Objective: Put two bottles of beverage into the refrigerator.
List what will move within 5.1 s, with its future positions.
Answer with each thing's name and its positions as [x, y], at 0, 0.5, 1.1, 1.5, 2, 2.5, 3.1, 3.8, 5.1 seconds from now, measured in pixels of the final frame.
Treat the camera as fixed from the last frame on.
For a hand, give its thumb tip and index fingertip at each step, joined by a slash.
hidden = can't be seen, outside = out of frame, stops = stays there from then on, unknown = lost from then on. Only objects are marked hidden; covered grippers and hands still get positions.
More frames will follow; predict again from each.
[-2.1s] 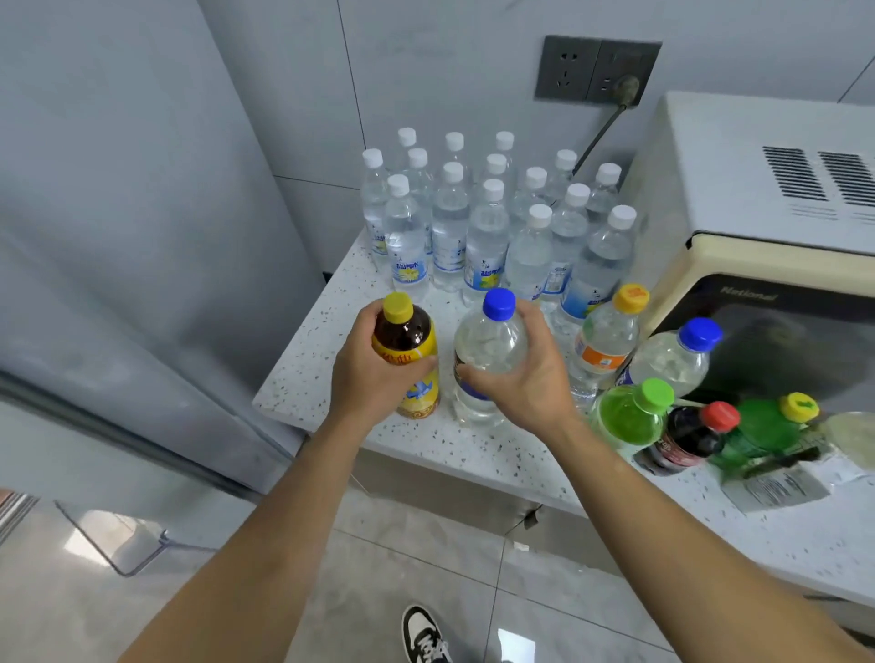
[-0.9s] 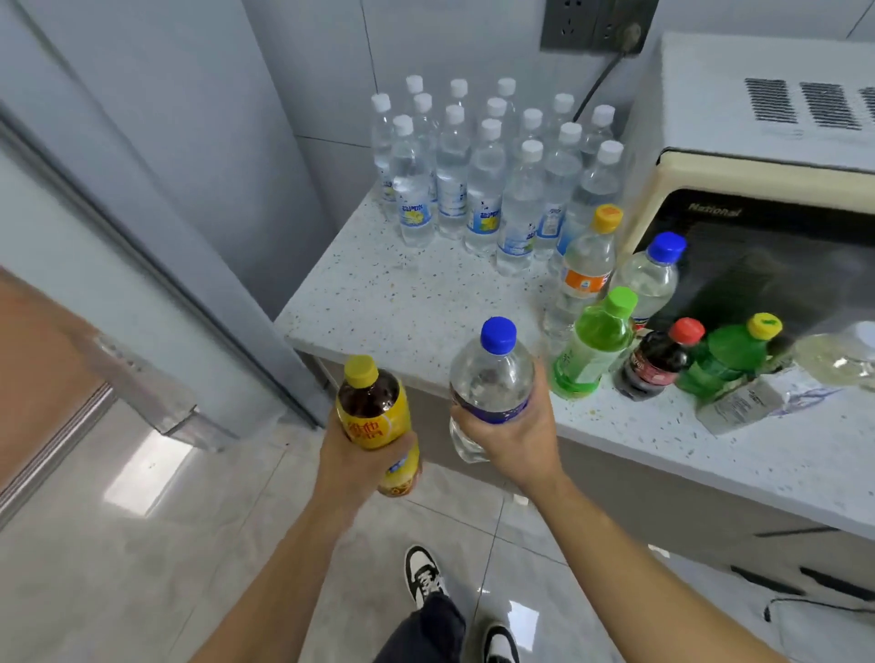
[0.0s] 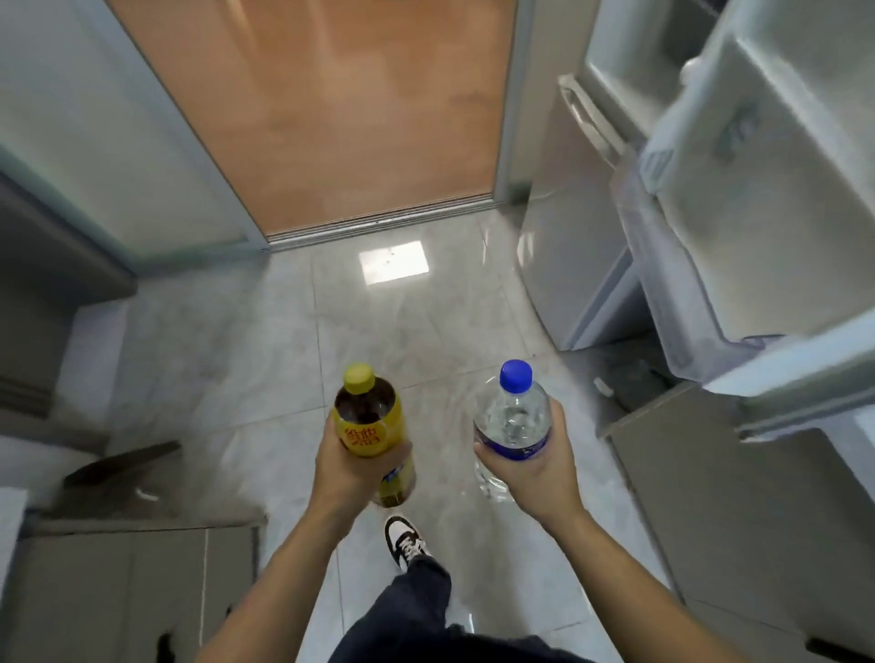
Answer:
iced tea bottle with yellow label and cap: [372, 431] [295, 267] [417, 64] [502, 19] outside outside outside outside outside
clear bottle with blue cap and dark blue label: [510, 429] [389, 265] [480, 90] [547, 50] outside outside outside outside outside
left hand: [405, 449]/[374, 411] [336, 300]/[307, 270] [439, 111]/[425, 94] [511, 67]/[513, 57] outside [664, 20]/outside outside outside [638, 7]/[634, 27]
right hand: [478, 448]/[519, 397] [373, 298]/[412, 258] [460, 124]/[497, 108] [528, 88]/[566, 66] [610, 23]/[656, 14] [692, 1]/[742, 4] outside outside [642, 28]/[667, 52]

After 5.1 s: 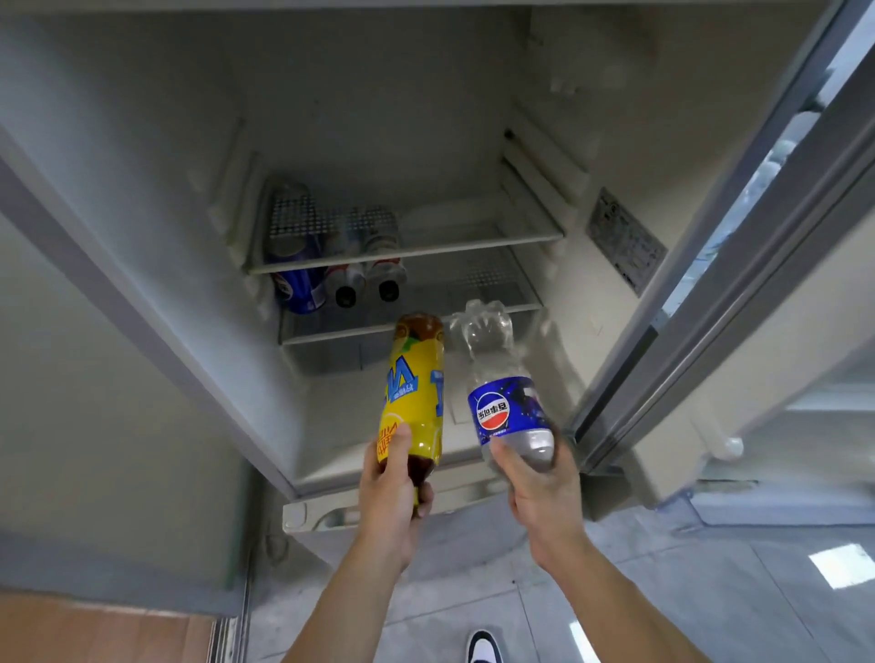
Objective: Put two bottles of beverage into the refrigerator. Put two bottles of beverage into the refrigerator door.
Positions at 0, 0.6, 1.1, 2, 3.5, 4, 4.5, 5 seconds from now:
iced tea bottle with yellow label and cap: [413, 399] [441, 284] [442, 278] [431, 229] [463, 303] hidden hidden hidden
clear bottle with blue cap and dark blue label: [503, 394] [496, 293] [496, 291] [476, 249] [500, 284] hidden hidden hidden
left hand: [404, 426]/[411, 435] [454, 317]/[413, 307] [453, 353]/[453, 325] [448, 312]/[442, 252] outside outside outside outside
right hand: [488, 444]/[522, 420] [472, 323]/[527, 292] [495, 343]/[528, 303] [473, 309]/[500, 258] outside outside outside outside

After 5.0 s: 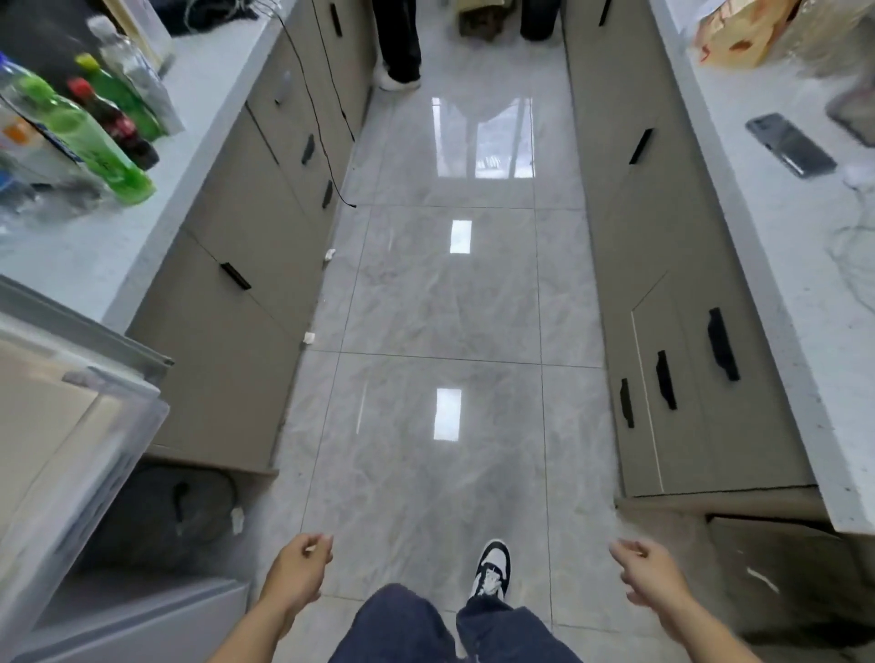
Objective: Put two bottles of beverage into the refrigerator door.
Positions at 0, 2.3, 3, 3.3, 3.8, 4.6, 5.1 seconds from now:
green tea bottle with green cap: [90, 145] [90, 145] [94, 163] [91, 172] [80, 197] [88, 166] [104, 175]

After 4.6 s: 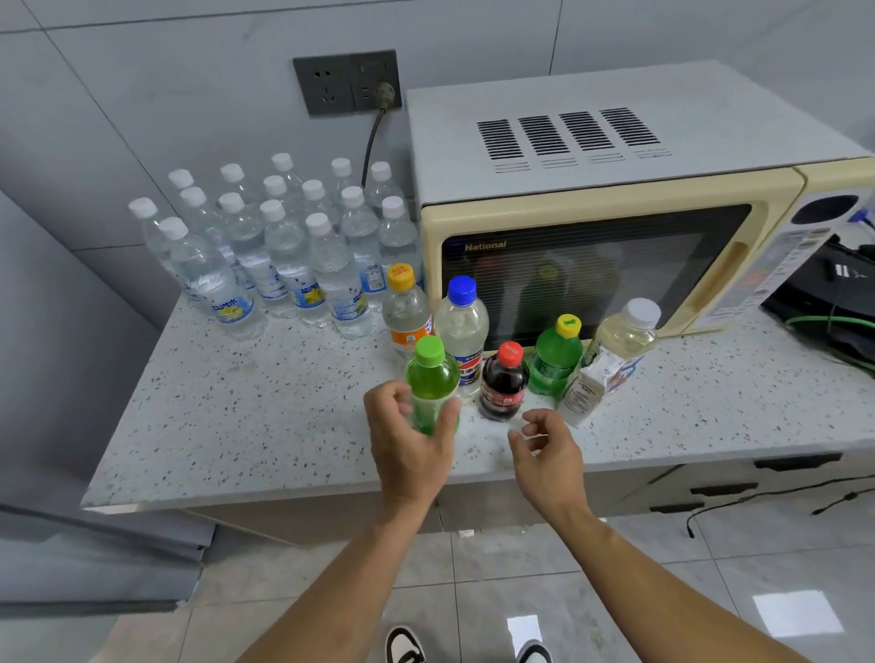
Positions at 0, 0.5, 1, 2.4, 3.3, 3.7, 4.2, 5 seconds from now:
small cola bottle with red cap: [503, 383] [505, 377] [515, 386] [404, 509] outside outside outside outside
small green soda bottle with yellow cap: [555, 357] [555, 357] [566, 354] [533, 417] outside outside outside outside
left hand: [457, 400]/[411, 391] [545, 395]/[493, 352] [547, 401]/[518, 364] [425, 531]/[404, 494] outside outside outside outside
right hand: [513, 432]/[522, 419] [580, 410]/[629, 386] [571, 363]/[584, 322] [496, 421]/[547, 394] outside outside outside outside

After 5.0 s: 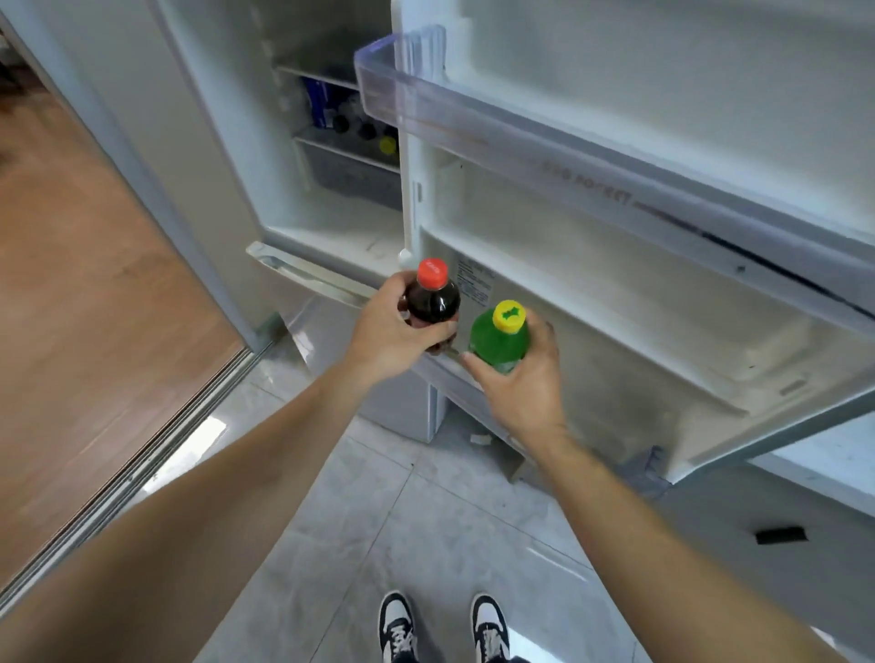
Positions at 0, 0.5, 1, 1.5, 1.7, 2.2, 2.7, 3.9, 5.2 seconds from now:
small cola bottle with red cap: [433, 303] [438, 324] [430, 326] stops
small green soda bottle with yellow cap: [498, 342] [490, 344] [471, 344] stops
left hand: [456, 327]/[429, 279] [450, 346]/[434, 308] [439, 348]/[422, 306] [413, 336]/[407, 317] [438, 376]/[433, 360] [577, 614]/[572, 636] [618, 662]/outside outside outside
right hand: [460, 354]/[502, 313] [461, 352]/[492, 328] [436, 359]/[475, 324] [471, 358]/[496, 333] [521, 415]/[530, 402] outside outside outside outside

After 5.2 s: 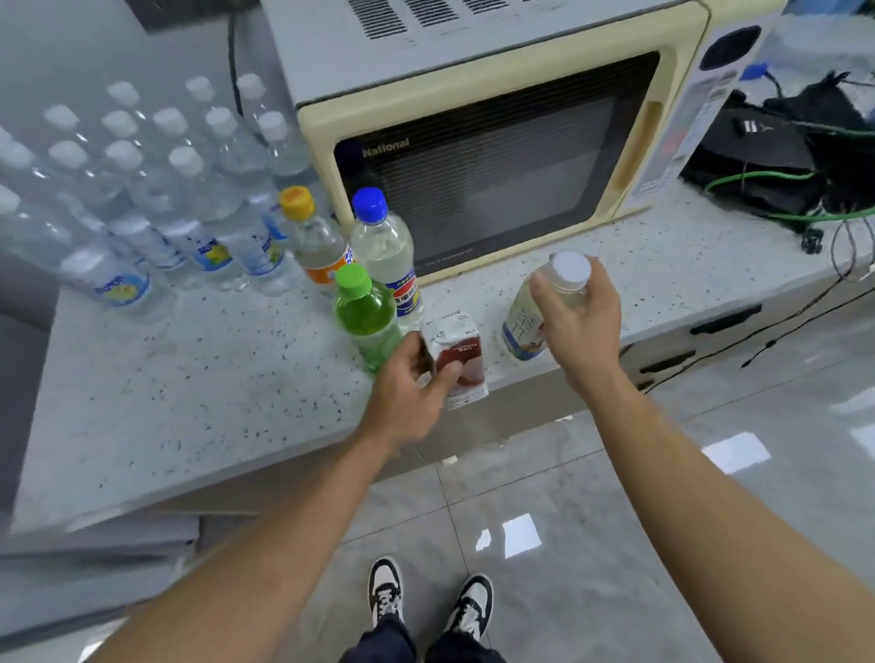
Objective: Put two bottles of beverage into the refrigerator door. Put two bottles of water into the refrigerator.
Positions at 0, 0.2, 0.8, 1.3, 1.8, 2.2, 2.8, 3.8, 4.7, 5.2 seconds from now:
small white and brown drink carton: [455, 360] [387, 408] outside outside outside outside outside outside hidden hidden
pale drink bottle with white cap: [543, 308] [481, 352] [217, 565] outside outside outside outside outside stops
left hand: [456, 367]/[452, 343] [388, 416]/[378, 396] outside/[82, 656] outside outside outside outside outside [210, 633]/[220, 633] [310, 463]/[314, 454]
right hand: [534, 276]/[548, 267] [468, 331]/[481, 313] [159, 581]/[173, 537] outside outside outside outside outside [369, 574]/[359, 567] [373, 363]/[411, 314]

